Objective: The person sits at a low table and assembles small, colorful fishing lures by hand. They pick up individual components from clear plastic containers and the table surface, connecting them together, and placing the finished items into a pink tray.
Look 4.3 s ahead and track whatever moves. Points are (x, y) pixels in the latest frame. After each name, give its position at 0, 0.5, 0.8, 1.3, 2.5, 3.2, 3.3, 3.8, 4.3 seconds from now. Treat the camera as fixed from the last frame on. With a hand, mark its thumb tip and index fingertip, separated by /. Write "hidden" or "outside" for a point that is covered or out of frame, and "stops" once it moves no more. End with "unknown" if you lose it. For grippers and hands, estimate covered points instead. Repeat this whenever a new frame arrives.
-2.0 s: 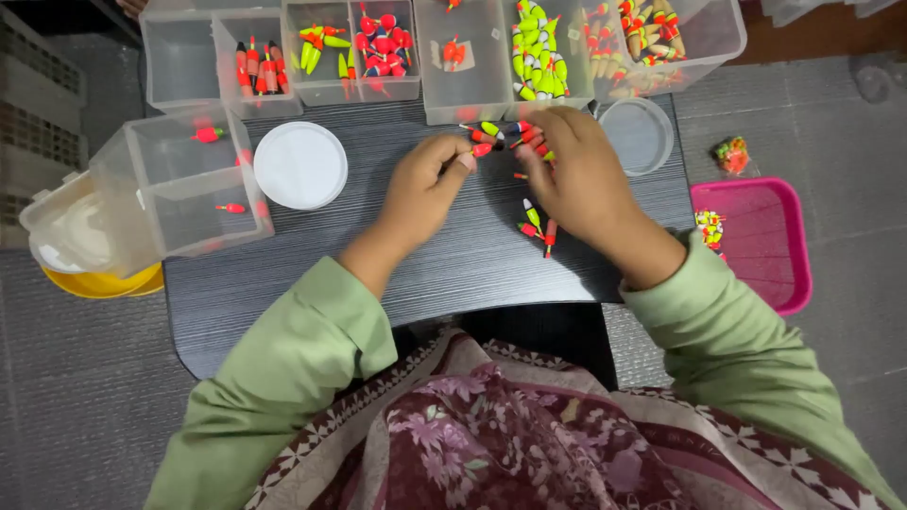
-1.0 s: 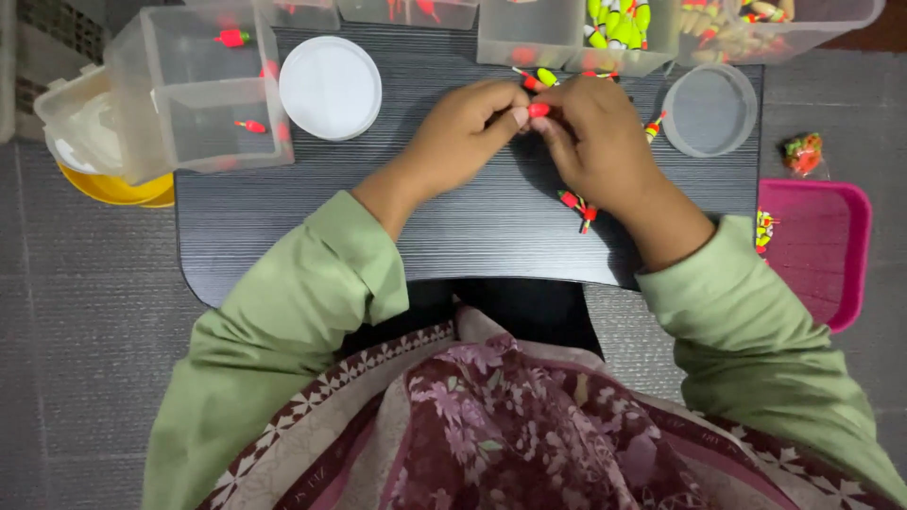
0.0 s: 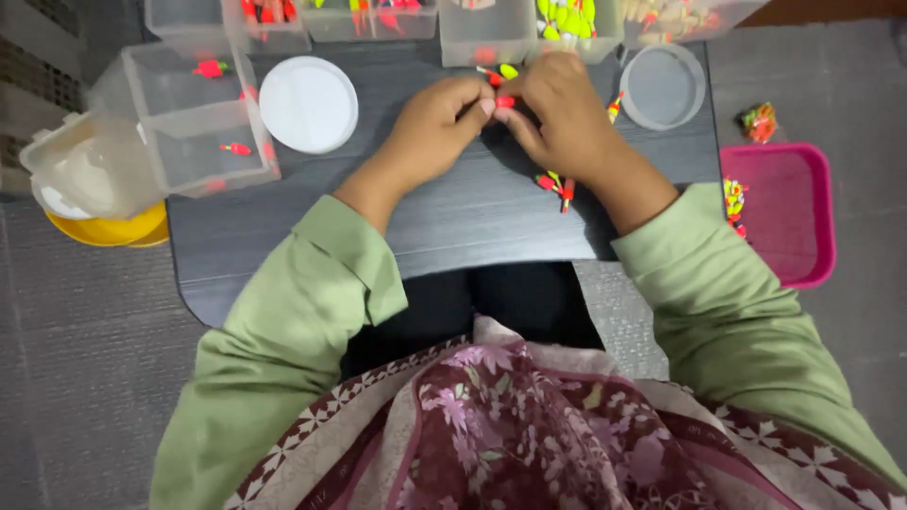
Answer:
small red fishing float: (505, 102) (503, 104) (502, 109) (498, 101) (227, 140) stops
red float with green tip: (544, 181) (544, 181) (544, 181) (544, 181) (526, 192) (506, 221) (503, 226) (508, 116) (498, 104)
left hand: (491, 104)/(484, 121) (487, 101)/(483, 118) (487, 107)/(482, 122) (484, 100)/(479, 115) (192, 125)/(153, 112) (541, 265)/(558, 186) (509, 265)/(532, 202) (501, 116)/(499, 118) (480, 99)/(487, 109)
right hand: (497, 112)/(498, 97) (494, 115)/(496, 96) (495, 113)/(504, 102) (496, 113)/(499, 90) (539, 192)/(553, 182) (566, 103)/(565, 100) (577, 91)/(574, 92) (504, 127)/(502, 103) (505, 114)/(503, 101)

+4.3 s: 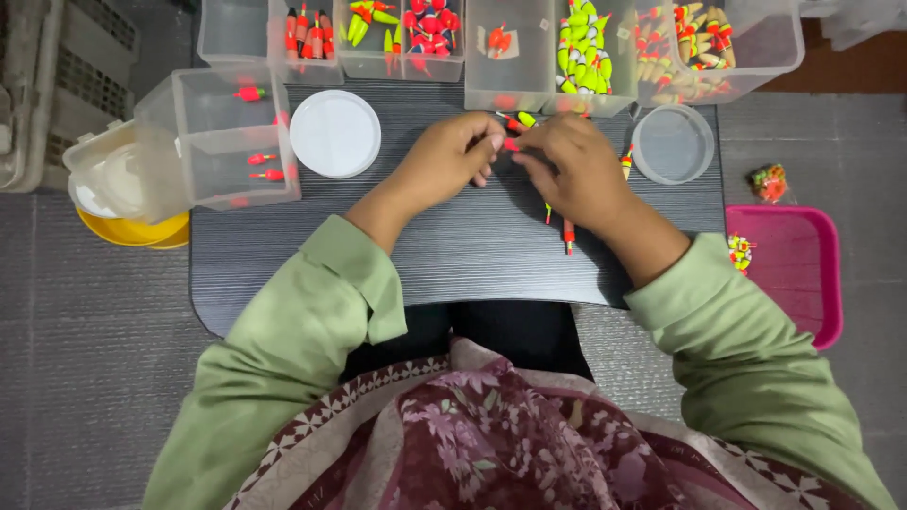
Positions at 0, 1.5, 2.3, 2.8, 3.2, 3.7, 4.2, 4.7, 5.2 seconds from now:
clear two-compartment plastic box: (231, 139) (231, 139) (231, 139) (231, 139) (204, 135) (212, 128) (225, 131) (234, 129) (234, 129)
salmon float with black tip: (516, 126) (516, 126) (516, 126) (516, 126) (518, 124) (515, 134) (506, 143) (504, 151) (495, 163)
left hand: (495, 139)/(501, 148) (499, 142)/(490, 161) (500, 145)/(503, 154) (207, 70)/(201, 66) (269, 110)/(259, 89) (295, 91)/(262, 72) (341, 88)/(309, 63) (498, 151)/(498, 145) (488, 171)/(483, 154)
right hand: (517, 155)/(516, 143) (511, 153)/(520, 138) (508, 156)/(518, 144) (570, 109)/(563, 112) (530, 138)/(532, 121) (518, 144)/(525, 136) (512, 153)/(516, 142) (513, 159)/(512, 145) (576, 117)/(574, 108)

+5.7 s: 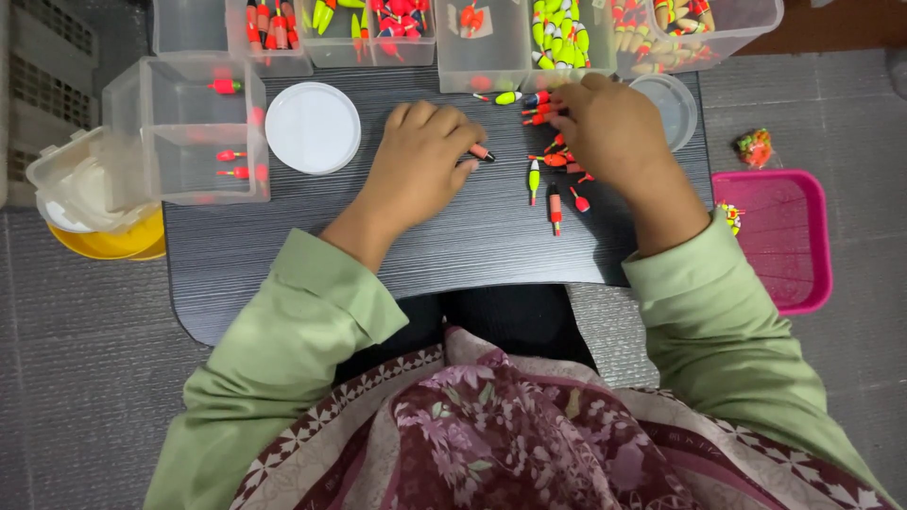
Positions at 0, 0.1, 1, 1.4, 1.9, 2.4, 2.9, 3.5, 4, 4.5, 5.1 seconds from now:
salmon float with black tip: (540, 119) (538, 120) (491, 128) (492, 125) (491, 125) (492, 128) (490, 125) (490, 123) (489, 123) hidden hidden
left hand: (471, 165)/(479, 141) (471, 166)/(481, 142) (472, 129)/(468, 128) (470, 128)/(467, 129) (465, 128)/(464, 135) (462, 127)/(462, 136) (462, 126)/(462, 131) (463, 125)/(461, 135) (460, 123)/(461, 132) (287, 30)/(277, 23) (200, 101)/(202, 91)
right hand: (557, 120)/(557, 99) (553, 125)/(556, 110) (499, 130)/(499, 120) (503, 124)/(498, 113) (502, 133)/(506, 120) (500, 138)/(504, 119) (506, 134)/(503, 116) (504, 131)/(500, 113) (506, 129)/(507, 117) (532, 107)/(536, 108) unknown

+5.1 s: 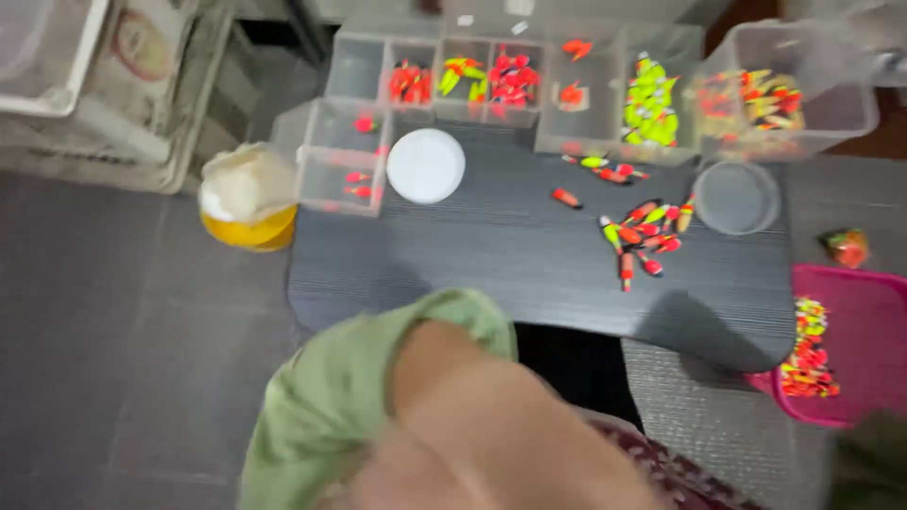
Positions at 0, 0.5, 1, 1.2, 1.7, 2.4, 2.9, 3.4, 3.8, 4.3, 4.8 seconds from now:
salmon float with black tip: (626, 266) (626, 266) (626, 266) (626, 266) (607, 253) (575, 176) stops
left hand: (410, 139)/(403, 132) (532, 251)/(527, 246) (617, 392)/(609, 391) (638, 406)/(629, 406) (600, 248)/(624, 210) (571, 183)/(560, 186) (572, 187)/(575, 177) (568, 182)/(572, 165) (570, 178)/(576, 166) stops

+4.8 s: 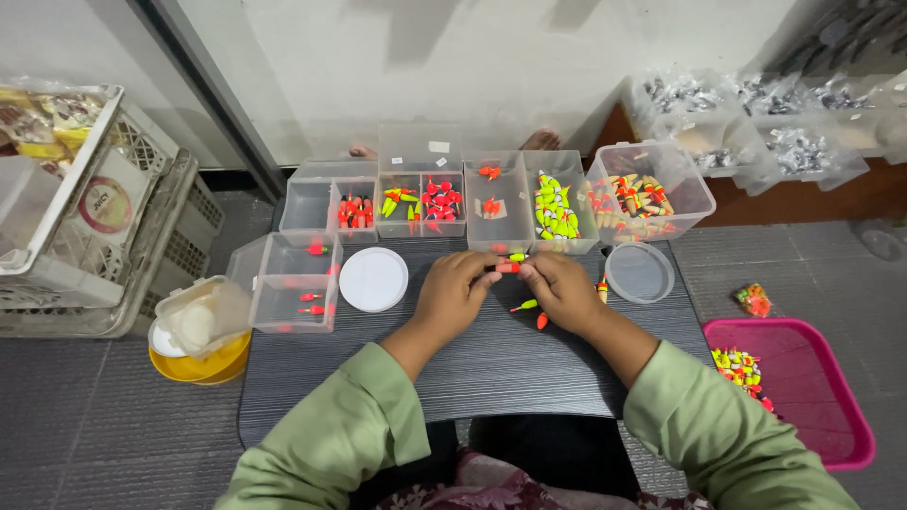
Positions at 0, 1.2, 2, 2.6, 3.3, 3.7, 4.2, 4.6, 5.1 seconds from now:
neon yellow float with white tip: (527, 305) (527, 305) (527, 293) (509, 274) (503, 271) stops
left hand: (500, 270)/(504, 260) (500, 274)/(503, 265) (433, 231)/(428, 212) (491, 273)/(492, 276) (497, 267)/(491, 286) (486, 259)/(490, 277) (498, 267)/(496, 280) (495, 267)/(493, 280) (493, 264)/(489, 280)
right hand: (525, 266)/(519, 272) (524, 264)/(524, 272) (529, 305)/(532, 292) (511, 287)/(511, 275) (507, 282)/(507, 273) (508, 277)/(507, 268) (515, 273)/(518, 266) (514, 275)/(512, 267) (512, 272)/(508, 263)

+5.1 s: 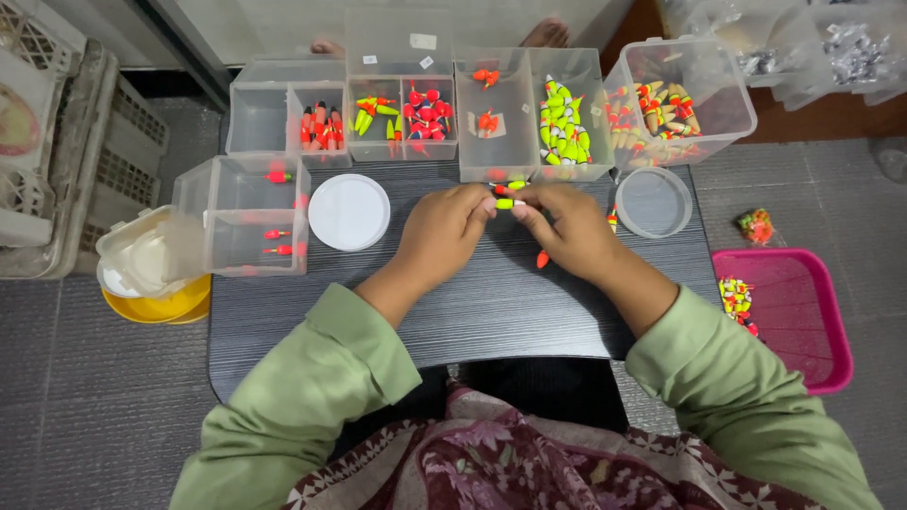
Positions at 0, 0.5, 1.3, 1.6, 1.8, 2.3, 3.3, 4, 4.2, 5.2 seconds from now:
orange oval fishing float: (543, 259) (543, 259) (543, 259) (543, 259) (543, 259) (529, 241) (511, 212) stops
left hand: (492, 197)/(486, 216) (494, 200)/(486, 218) (495, 197)/(481, 216) (507, 205)/(497, 185) (508, 212)/(496, 172) (511, 226)/(512, 207) (507, 218)/(507, 208) (511, 218)/(508, 211) (508, 225)/(510, 208) (513, 219)/(511, 206)
right hand: (513, 206)/(509, 195) (513, 215)/(511, 200) (507, 218)/(508, 208) (525, 202)/(523, 203) (579, 151)/(597, 126) (527, 251)/(527, 234) (527, 208)/(520, 200) stops

